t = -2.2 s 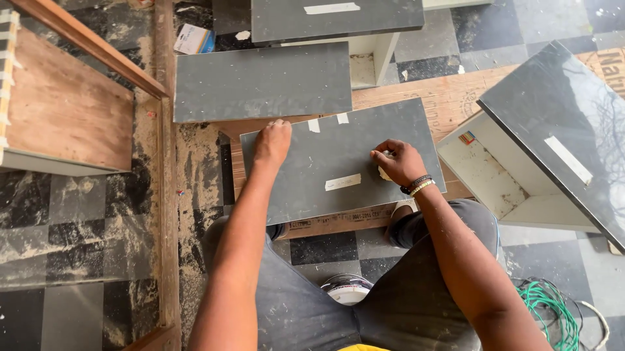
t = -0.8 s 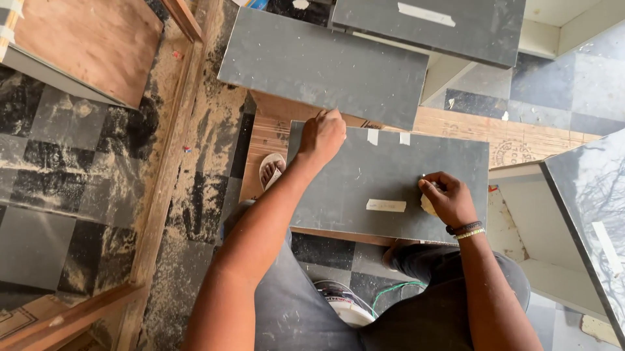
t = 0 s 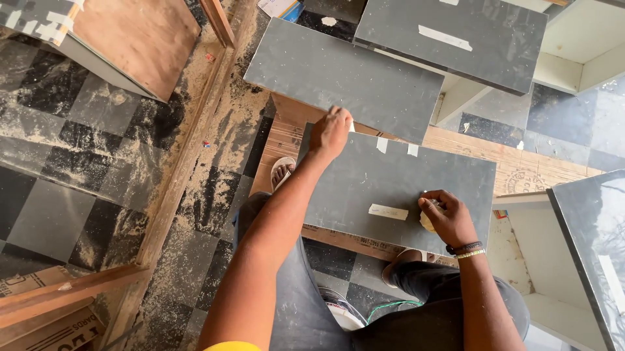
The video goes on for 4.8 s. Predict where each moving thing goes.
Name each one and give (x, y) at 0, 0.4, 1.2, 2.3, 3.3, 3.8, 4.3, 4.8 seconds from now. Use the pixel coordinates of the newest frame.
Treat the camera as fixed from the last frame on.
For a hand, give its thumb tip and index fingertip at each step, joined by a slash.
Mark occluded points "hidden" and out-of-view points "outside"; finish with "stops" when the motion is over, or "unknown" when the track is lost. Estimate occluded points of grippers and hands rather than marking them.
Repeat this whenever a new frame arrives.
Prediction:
crumpled ball of masking tape: (428, 220) (426, 219) hidden (437, 231) stops
left hand: (348, 116)/(344, 117) (356, 127)/(351, 128) (402, 215)/(401, 183) (385, 143)/(380, 144) stops
right hand: (421, 201)/(425, 199) (420, 201)/(424, 197) (385, 223)/(389, 195) (426, 216)/(431, 212) (427, 215)/(430, 211) (430, 212)/(434, 205) (428, 216)/(429, 212) (428, 217)/(430, 213)

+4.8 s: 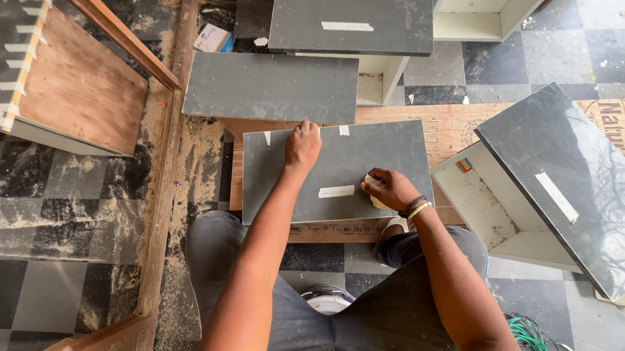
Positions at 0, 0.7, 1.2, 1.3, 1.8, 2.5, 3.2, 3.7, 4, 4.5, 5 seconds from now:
crumpled ball of masking tape: (377, 198) (377, 200) (378, 200) (376, 201) (364, 192) (366, 191) (391, 179) (379, 190) stops
strip of masking tape: (315, 130) (313, 125) (296, 117) (290, 117) (354, 160) (359, 154) hidden hidden hidden hidden hidden
left hand: (314, 133)/(312, 132) (320, 123)/(315, 129) (302, 119)/(303, 119) (292, 111)/(290, 114) (359, 165)/(346, 132) (362, 169)/(342, 131) (345, 147)/(339, 137) (333, 134)/(334, 139) (338, 129)/(340, 132) (341, 132)/(342, 131) (350, 134)/(347, 134)
right hand: (362, 185)/(367, 181) (363, 187)/(367, 186) (364, 190)/(367, 185) (362, 191)/(365, 186) (350, 186)/(349, 177) (358, 174)/(352, 162) (418, 140)/(393, 154) (372, 163)/(376, 175) stops

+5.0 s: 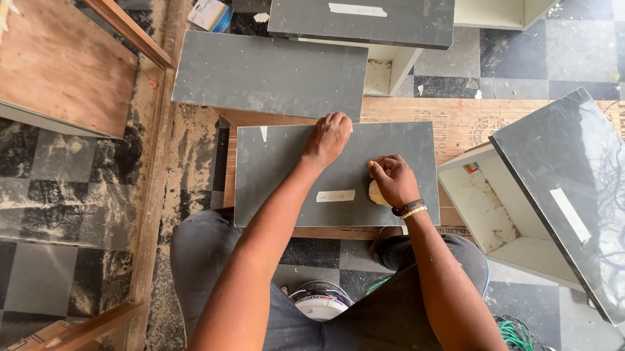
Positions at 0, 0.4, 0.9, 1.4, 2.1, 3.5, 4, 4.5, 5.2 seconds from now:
crumpled ball of masking tape: (378, 192) (378, 192) (377, 195) (378, 196) (353, 186) (378, 176) (379, 176) (376, 190) (376, 191)
drawer with gray laminate front: (336, 175) (336, 175) (336, 175) (336, 175) (336, 175) (347, 162) (351, 161) (350, 177) (340, 176)
left hand: (350, 129)/(346, 129) (341, 108)/(333, 110) (357, 120)/(343, 128) (338, 101)/(330, 109) (348, 172)/(339, 140) (277, 123)/(279, 124) (270, 119)/(272, 121) (264, 122)/(265, 123) (264, 113)/(264, 117)
right hand: (370, 163)/(374, 172) (369, 164)/(372, 171) (367, 168)/(372, 176) (366, 169)/(370, 172) (341, 200)/(338, 160) (371, 165)/(377, 162) (373, 167)/(379, 163) (365, 182)/(372, 179) (369, 182)/(373, 180)

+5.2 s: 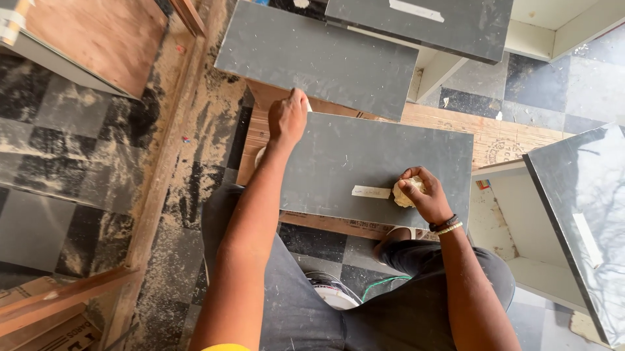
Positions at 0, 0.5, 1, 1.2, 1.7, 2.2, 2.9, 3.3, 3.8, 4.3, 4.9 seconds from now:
crumpled ball of masking tape: (406, 192) (405, 193) (408, 193) (407, 193) (394, 214) (393, 200) (375, 183) (371, 198) (372, 198) (372, 208) (371, 188)
strip of masking tape: (309, 106) (303, 112) (259, 89) (331, 128) (396, 196) hidden hidden hidden hidden hidden hidden
left hand: (303, 95)/(302, 100) (295, 97)/(293, 102) (241, 84)/(242, 83) (314, 110)/(312, 107) (388, 196)/(382, 193) (423, 220)/(405, 165) (366, 160)/(373, 168) (372, 186)/(378, 186) (376, 194)/(369, 166) (366, 185)/(372, 196) (366, 176)/(374, 169)
right hand: (401, 183)/(404, 181) (403, 181)/(403, 181) (403, 185)/(405, 182) (404, 189)/(405, 180) (399, 204)/(395, 198) (414, 181)/(379, 169) (406, 189)/(391, 154) (389, 195)/(377, 176) (392, 197)/(376, 179) (395, 201)/(390, 169) (385, 189)/(380, 169)

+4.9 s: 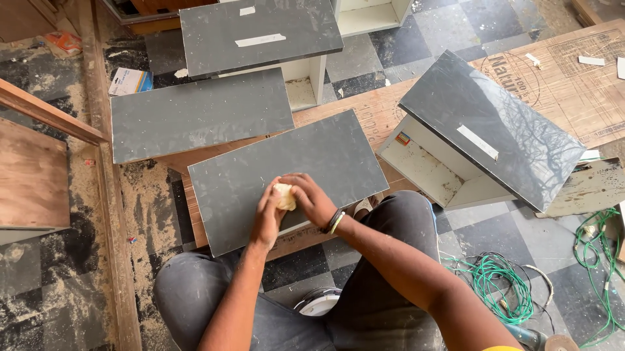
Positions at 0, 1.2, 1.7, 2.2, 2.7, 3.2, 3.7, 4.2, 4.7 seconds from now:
crumpled ball of masking tape: (284, 197) (284, 208) (291, 206) (296, 208) (294, 205) (294, 199) (303, 200) (299, 201) (295, 202)
left hand: (273, 189)/(283, 180) (265, 191)/(292, 192) (304, 218)/(303, 199) (294, 210)/(316, 201) (297, 200)/(313, 205) (301, 196)/(308, 189) (309, 208)/(304, 188) (301, 206)/(305, 198) (301, 198)/(302, 196)
right hand: (292, 191)/(282, 178) (286, 230)/(273, 190) (293, 223)/(280, 192) (302, 223)/(285, 206) (290, 203)/(281, 206) (304, 183)/(291, 196) (308, 174)/(294, 180) (315, 190)/(282, 187) (289, 201)/(286, 197)

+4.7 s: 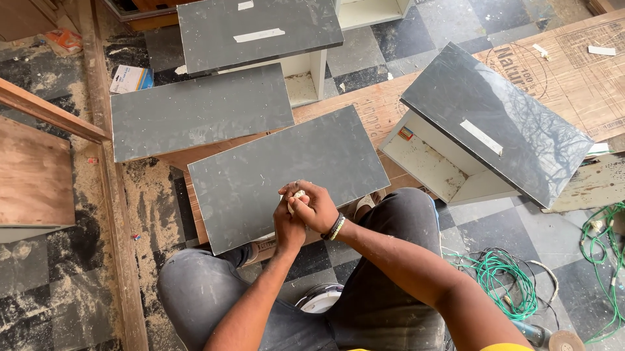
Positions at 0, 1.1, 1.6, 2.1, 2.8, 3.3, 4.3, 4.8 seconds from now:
crumpled ball of masking tape: (296, 201) (291, 218) (301, 216) (283, 206) hidden hidden (313, 206) (307, 170)
left hand: (302, 197)/(302, 195) (299, 222)/(306, 209) (303, 199)/(311, 199) (285, 191)/(289, 194) (279, 191)/(300, 182) (325, 218)/(311, 185) (307, 234)/(271, 188) (302, 232)/(269, 187)
right hand: (290, 201)/(287, 196) (301, 219)/(279, 200) (298, 207)/(286, 195) (295, 200)/(281, 186) (284, 219)/(280, 187) (316, 170)/(317, 186) (308, 211)/(303, 191) (292, 151)/(294, 130)

